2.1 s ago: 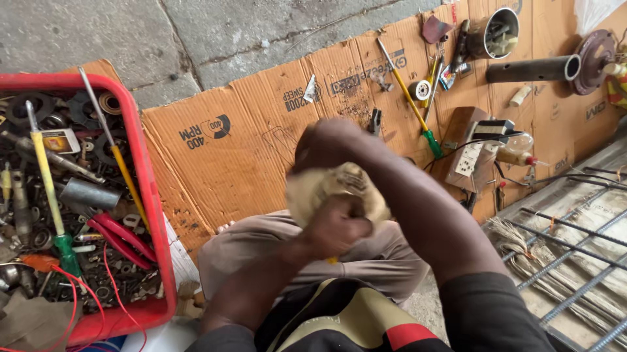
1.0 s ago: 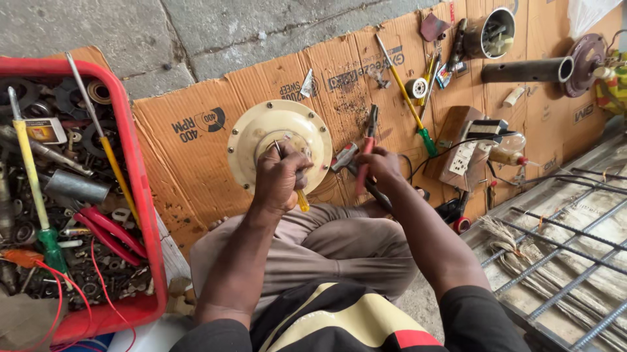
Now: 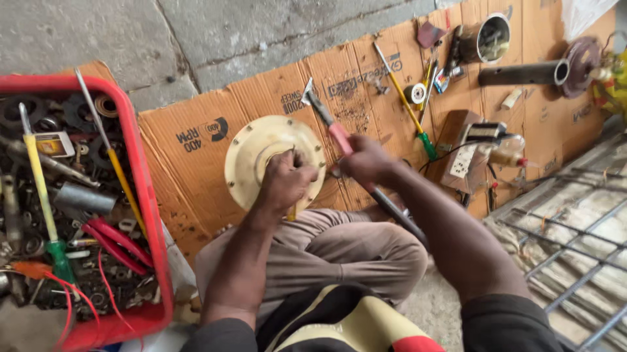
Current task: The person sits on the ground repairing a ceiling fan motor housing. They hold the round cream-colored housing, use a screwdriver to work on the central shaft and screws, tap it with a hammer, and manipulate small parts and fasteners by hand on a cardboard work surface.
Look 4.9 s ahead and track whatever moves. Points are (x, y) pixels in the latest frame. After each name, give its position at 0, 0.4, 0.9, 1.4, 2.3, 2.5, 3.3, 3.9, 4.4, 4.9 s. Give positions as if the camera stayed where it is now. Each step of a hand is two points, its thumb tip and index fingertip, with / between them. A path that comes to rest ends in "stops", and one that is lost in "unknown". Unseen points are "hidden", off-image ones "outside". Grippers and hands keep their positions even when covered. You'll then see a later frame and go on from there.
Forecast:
round cream ceiling fan motor housing: (275, 164) (287, 152) (336, 205) (268, 126) (251, 142) stops
small yellow tester screwdriver: (291, 211) (312, 204) (304, 188) (295, 172) (279, 179) (280, 188) stops
red-handled pliers: (333, 127) (370, 137) stops
left hand: (311, 174)/(304, 175) (321, 160)/(310, 170) (377, 229)/(355, 237) (263, 109)/(272, 134) (267, 121)/(263, 147) (293, 135)/(271, 153) (295, 147)/(269, 151) stops
right hand: (337, 159)/(341, 138) (354, 153)/(372, 133) (307, 185)/(308, 167) (376, 178)/(381, 170) (347, 151)/(359, 149) (404, 192)/(399, 195) (408, 269)/(408, 302) stops

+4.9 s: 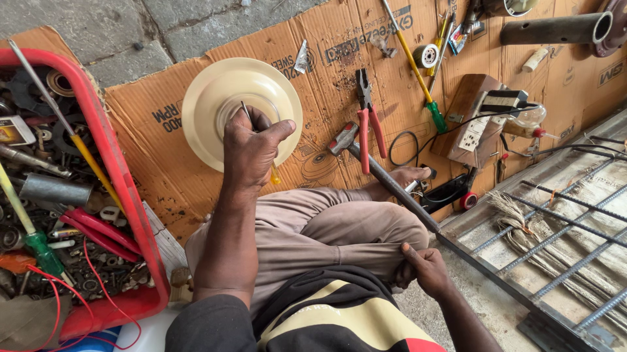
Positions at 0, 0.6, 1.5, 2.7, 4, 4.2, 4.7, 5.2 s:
left hand: (290, 123)/(263, 127) (290, 123)/(263, 128) (290, 123)/(263, 128) (289, 125)/(262, 130) (213, 92)/(253, 126) (217, 91)/(252, 127) stops

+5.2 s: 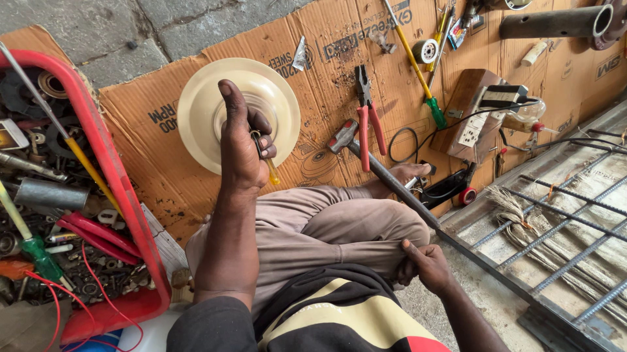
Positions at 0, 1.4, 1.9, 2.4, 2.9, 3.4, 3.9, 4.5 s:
round cream ceiling fan motor housing: (238, 116) (238, 116) (242, 117) (253, 116) (332, 178) (267, 100) (271, 115) (245, 245)
small yellow tester screwdriver: (267, 164) (267, 163) (271, 166) (279, 168) (342, 223) (289, 157) (231, 239) (380, 320)
left hand: (218, 90)/(251, 126) (219, 89)/(250, 126) (230, 90)/(256, 127) (246, 105)/(268, 137) (329, 148)/(344, 165) (284, 101)/(275, 114) (292, 217)/(250, 230) (309, 222)/(279, 231)
right hand: (407, 241)/(408, 272) (406, 241)/(408, 272) (339, 135)/(317, 138) (318, 115)/(270, 106) (259, 139)/(264, 131) (426, 181)/(415, 179) (382, 207)/(377, 201) (366, 167)/(354, 159)

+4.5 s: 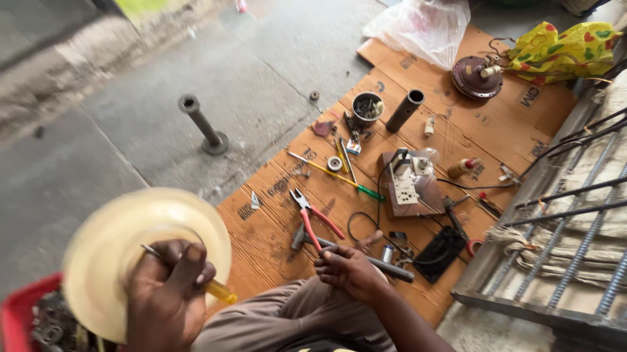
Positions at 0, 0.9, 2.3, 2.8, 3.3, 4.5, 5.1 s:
round cream ceiling fan motor housing: (147, 264) (279, 263) (278, 251) (280, 252) (280, 253) (281, 268) (274, 278)
small yellow tester screwdriver: (207, 285) (283, 273) (187, 292) (208, 315) stops
left hand: (190, 254)/(175, 263) (268, 231)/(266, 235) (203, 283)/(201, 293) (250, 245)/(251, 236) (252, 241)/(238, 245) (262, 248)/(263, 249) (273, 256)/(272, 256)
right hand: (328, 253)/(321, 252) (276, 215)/(247, 236) (291, 230)/(272, 240) (290, 229)/(271, 240) (290, 232)/(271, 243) (300, 264)/(278, 288) (261, 248)/(268, 247)

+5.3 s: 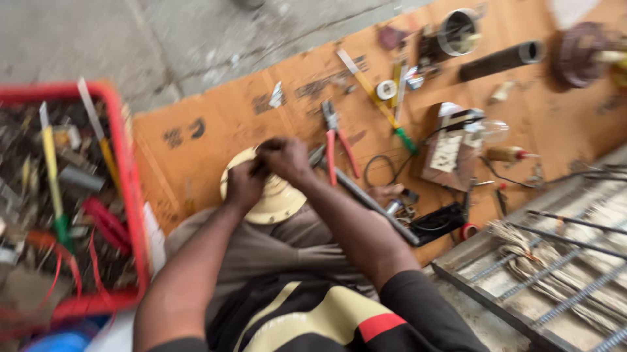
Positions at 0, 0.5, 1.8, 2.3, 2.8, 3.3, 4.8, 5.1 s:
small yellow tester screwdriver: (189, 200) (189, 200) (189, 200) (189, 200) (189, 200) (195, 194) (289, 185) (286, 184)
left hand: (271, 162)/(268, 163) (264, 156)/(267, 151) (275, 151)/(284, 151) (277, 152)/(284, 153) (282, 150)/(288, 151) (203, 198)/(188, 200) (271, 159)/(269, 151) (264, 157)/(261, 151)
right hand: (254, 147)/(257, 143) (263, 149)/(265, 148) (283, 131)/(282, 132) (295, 100)/(290, 107) (328, 100)/(321, 97) (347, 165)/(350, 166) (289, 190)/(291, 179) (289, 191)/(289, 181)

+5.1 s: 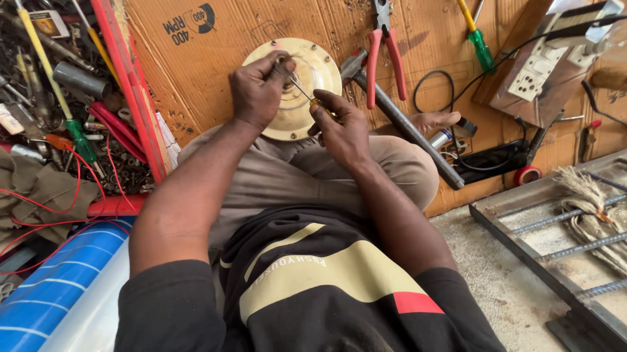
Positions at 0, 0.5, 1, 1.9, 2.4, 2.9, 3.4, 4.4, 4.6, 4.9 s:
round cream ceiling fan motor housing: (292, 89) (275, 84) (288, 115) (277, 114) (284, 112) (294, 115) (289, 113) (288, 118) (290, 120) (291, 122)
small yellow tester screwdriver: (312, 101) (331, 73) (341, 111) (290, 86) (292, 88) (311, 87) (298, 87) (295, 89) (296, 92) (302, 96)
left hand: (289, 63)/(286, 54) (258, 33)/(263, 42) (284, 57)/(285, 64) (275, 50)/(269, 52) (284, 53)/(275, 54) (292, 61)/(291, 53) (288, 57)/(279, 64) (289, 67)/(280, 68) (297, 69)/(282, 71) (299, 67)/(289, 72)
right hand: (316, 109)/(318, 95) (325, 79)/(330, 74) (338, 121)/(341, 110) (295, 88)/(295, 78) (300, 85)/(297, 87) (311, 94)/(311, 77) (310, 88)/(308, 86) (306, 92)/(302, 99) (310, 95)/(306, 99) (317, 100)/(311, 98)

